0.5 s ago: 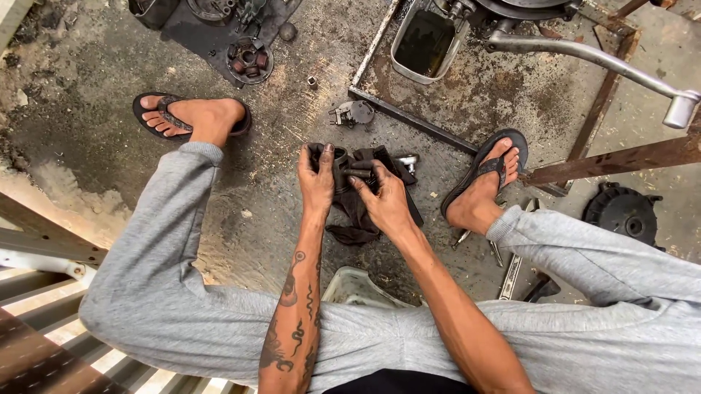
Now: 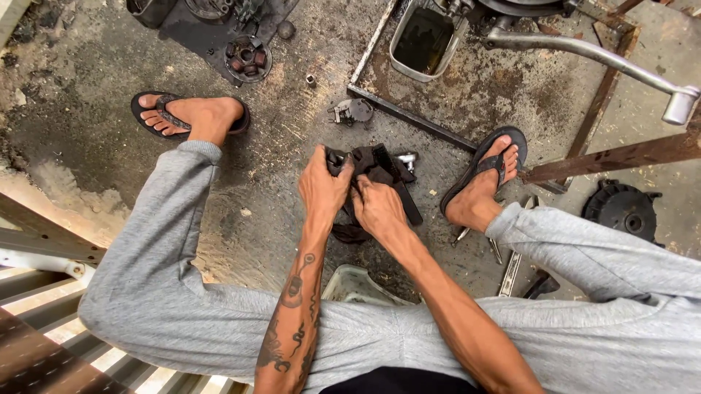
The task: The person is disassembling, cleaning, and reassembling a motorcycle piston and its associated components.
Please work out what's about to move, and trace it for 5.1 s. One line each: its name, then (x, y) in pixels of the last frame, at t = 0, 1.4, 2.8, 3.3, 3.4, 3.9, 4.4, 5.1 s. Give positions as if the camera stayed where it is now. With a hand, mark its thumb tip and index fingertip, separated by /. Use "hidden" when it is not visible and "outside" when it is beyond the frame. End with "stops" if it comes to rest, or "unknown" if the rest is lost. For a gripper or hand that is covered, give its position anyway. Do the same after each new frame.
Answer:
metal piston: (337, 163) (335, 171) (347, 144) (341, 147) (350, 152) (353, 166) (340, 165) (339, 167)
steel piston pin: hidden (360, 172) (389, 174) (386, 171) (394, 159) (375, 152) (365, 169) (364, 174)
left hand: (351, 160)/(334, 166) (314, 147)/(326, 153) (353, 154)/(328, 141) (350, 164)/(327, 143) (358, 169)/(337, 140) (345, 152)/(338, 145) (343, 148)/(337, 136) (352, 152)/(345, 144)
right hand: (353, 191)/(357, 185) (359, 181)/(360, 174) (388, 174)/(392, 179) (394, 170)/(394, 175) (400, 159)/(393, 167) (376, 154)/(373, 154) (360, 174)/(368, 173) (362, 180)/(365, 174)

